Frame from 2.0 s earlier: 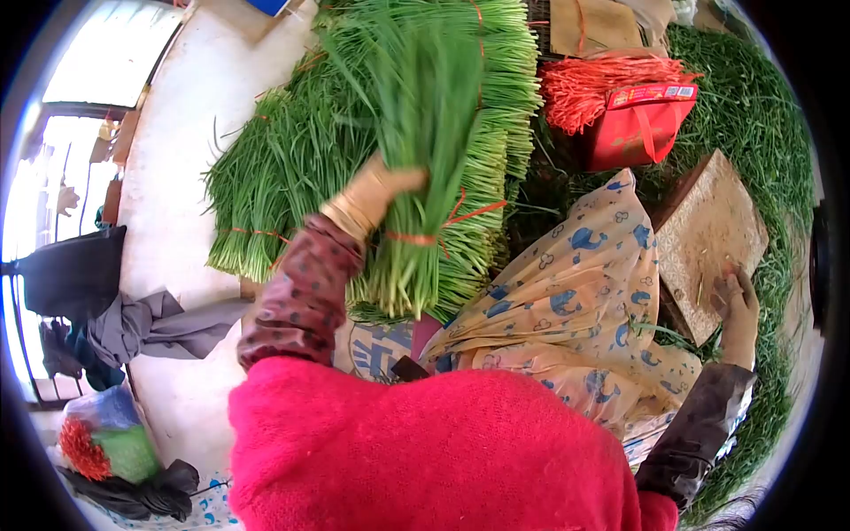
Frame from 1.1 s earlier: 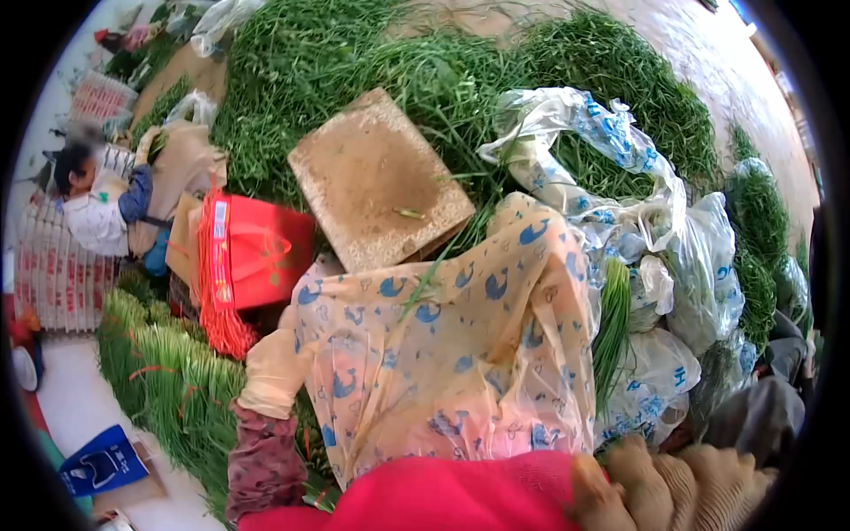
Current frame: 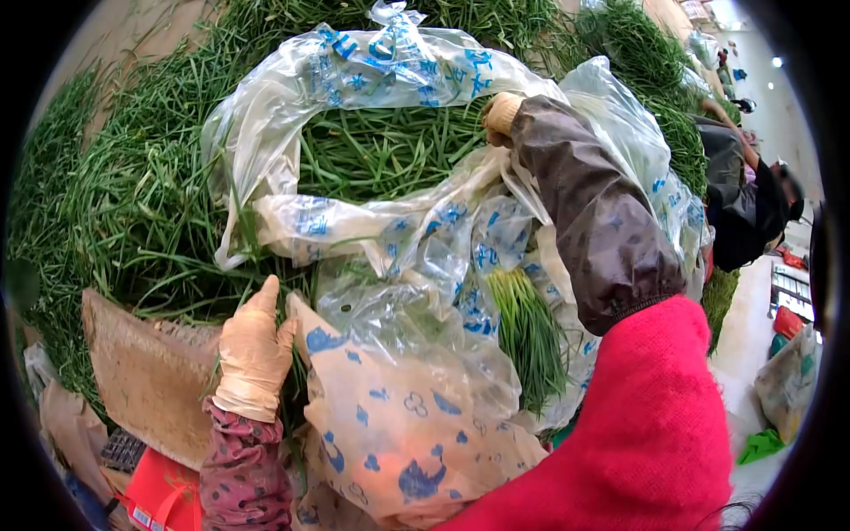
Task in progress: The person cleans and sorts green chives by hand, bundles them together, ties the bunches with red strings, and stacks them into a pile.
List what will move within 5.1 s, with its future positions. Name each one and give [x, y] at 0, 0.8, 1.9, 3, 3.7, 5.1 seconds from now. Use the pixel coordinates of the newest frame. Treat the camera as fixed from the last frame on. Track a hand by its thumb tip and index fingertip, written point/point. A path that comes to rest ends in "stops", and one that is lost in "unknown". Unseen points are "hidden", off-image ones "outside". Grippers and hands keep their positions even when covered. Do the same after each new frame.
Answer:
untied bunch of green chives: hidden hidden hidden [414, 157] [401, 166] [216, 259]
crate with worn brown board top: [159, 378] [177, 360] [176, 347] stops
left hand: [288, 324]/[272, 280] [315, 329]/[309, 300] [344, 284]/[321, 227] [414, 161]/[419, 161] [416, 186]/[422, 185] [243, 422]/[250, 378]
right hand: [481, 98]/[480, 97] [472, 109]/[472, 108] [462, 101]/[463, 94] [448, 190]/[452, 177] [452, 182]/[475, 176] [430, 171]/[437, 112]

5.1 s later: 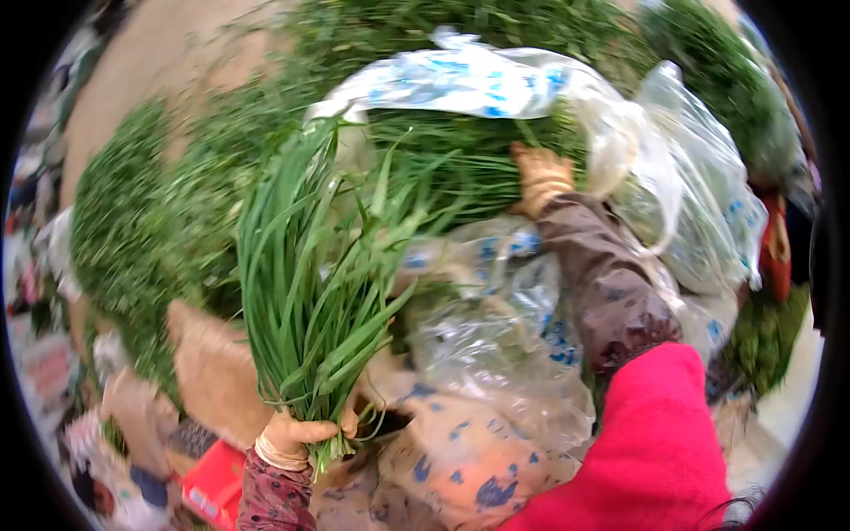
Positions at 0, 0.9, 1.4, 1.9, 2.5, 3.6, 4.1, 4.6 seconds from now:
untied bunch of green chives: [316, 292] [204, 503] [182, 509] [181, 510] outside outside outside outside
left hand: [330, 433]/[342, 395] outside/[303, 527] [247, 489]/[226, 477] [260, 482]/[232, 472] outside outside outside outside
right hand: [518, 200]/[520, 141] outside/[238, 514] outside/[187, 512] outside/[185, 520] outside outside outside outside

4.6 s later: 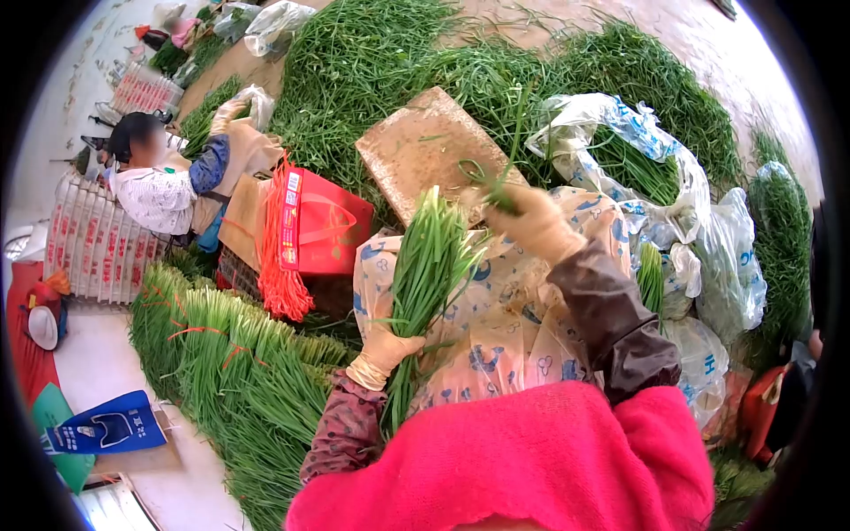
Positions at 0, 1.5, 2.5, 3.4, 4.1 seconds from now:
untied bunch of green chives: [422, 281] [407, 292] [407, 301] [427, 285] [412, 292]
left hand: [424, 337]/[414, 292] [364, 333]/[388, 298] [363, 329]/[388, 292] [406, 336]/[394, 296] [406, 354]/[407, 326]
right hand: [485, 213]/[482, 197] [477, 220]/[481, 215] [478, 206]/[487, 209] [490, 127]/[475, 127] [437, 248]/[428, 194]

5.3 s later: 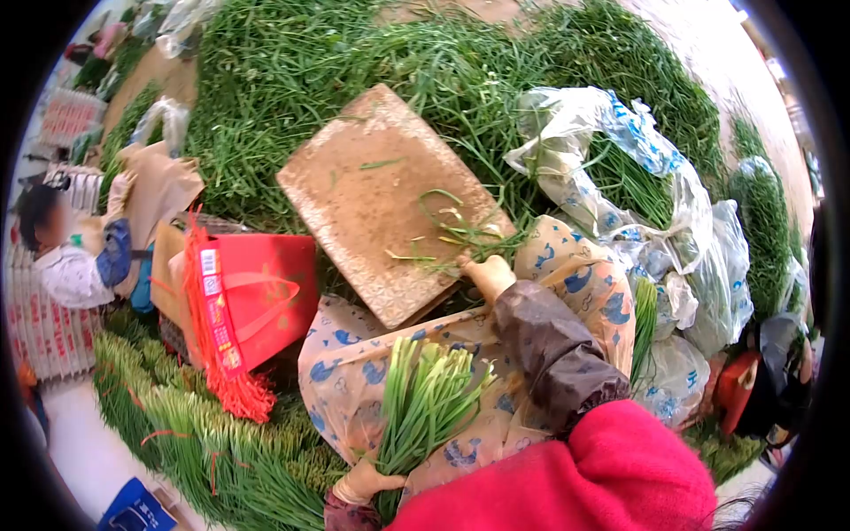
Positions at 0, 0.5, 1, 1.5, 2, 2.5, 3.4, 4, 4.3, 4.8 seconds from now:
untied bunch of green chives: [422, 409] [419, 409] [360, 400] [388, 435] [384, 451] [393, 429] [416, 431] [369, 440] [432, 432] [443, 475]
crate with worn brown board top: [392, 202] [349, 187] stops
left hand: [408, 480]/[410, 444] [411, 482]/[412, 445] [380, 467]/[392, 443] [404, 500]/[410, 460] [405, 509]/[402, 470] [410, 487]/[406, 459] [422, 487]/[407, 450] [400, 502]/[392, 473] [428, 485]/[398, 450] [415, 492]/[418, 418]
right hand: [460, 260]/[480, 271] [424, 265]/[432, 261] [463, 273]/[452, 262] [441, 384]/[431, 346] [534, 233]/[535, 210] [429, 384]/[422, 369] [444, 373]/[436, 362] [460, 316]/[462, 291] [474, 326]/[404, 347] [493, 402]/[398, 424]

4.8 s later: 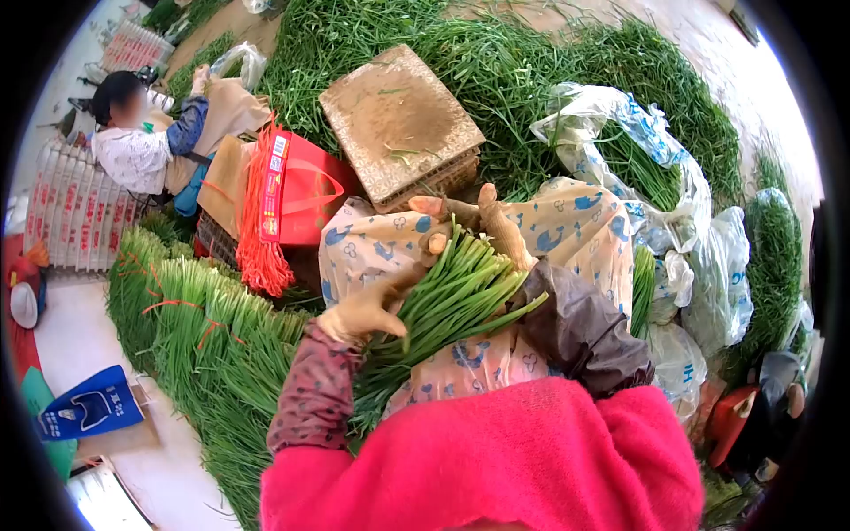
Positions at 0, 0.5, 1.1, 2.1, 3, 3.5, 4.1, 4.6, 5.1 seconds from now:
untied bunch of green chives: [441, 303] [454, 303] [441, 299] [444, 302] [448, 297] [464, 308] [448, 297] [432, 297] [416, 295]
left hand: [409, 335]/[427, 271] [446, 349]/[443, 295] [439, 348]/[429, 290] [433, 334]/[428, 292] [440, 327]/[442, 294] [454, 342]/[455, 304] [427, 334]/[438, 299] [417, 318]/[430, 304] [396, 313]/[415, 293]
right hand: [491, 184]/[418, 207] [503, 142]/[494, 153] [519, 115]/[523, 109] [435, 240]/[444, 247] [460, 217]/[451, 214] [412, 258]/[415, 237] [499, 254]/[468, 200] [505, 157]/[511, 137] [472, 234]/[467, 198]

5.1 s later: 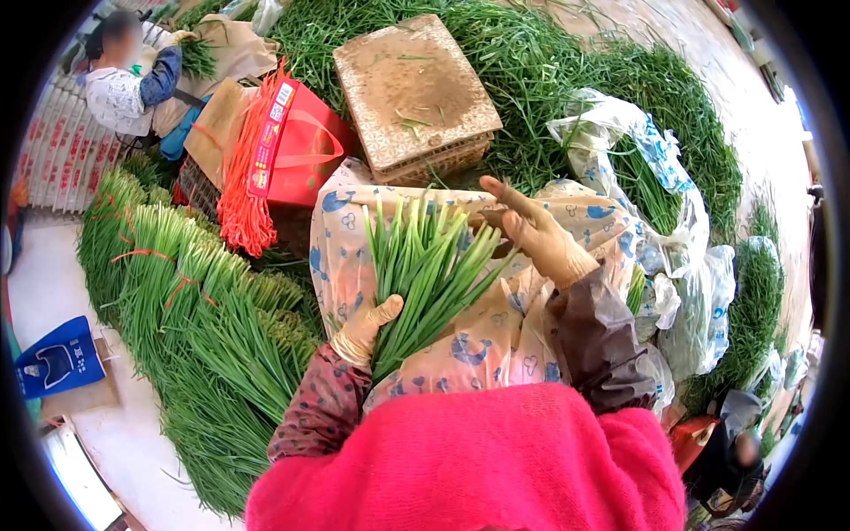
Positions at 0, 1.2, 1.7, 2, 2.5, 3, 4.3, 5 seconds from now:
few long stray chive leaves: hidden [565, 115] [613, 187] [550, 291] [553, 227] hidden hidden hidden
left hand: [399, 297]/[416, 275] [404, 291]/[430, 286] [404, 284]/[433, 282] [393, 291]/[410, 276] [408, 320]/[417, 286] [417, 334]/[431, 295] [419, 332]/[431, 294] [418, 321]/[426, 290]
right hand: [496, 223]/[490, 183] [629, 27]/[613, 19] outside [469, 214]/[449, 220] [537, 109]/[538, 80] [499, 275]/[478, 252] [661, 66]/[646, 54] [493, 185]/[491, 166]

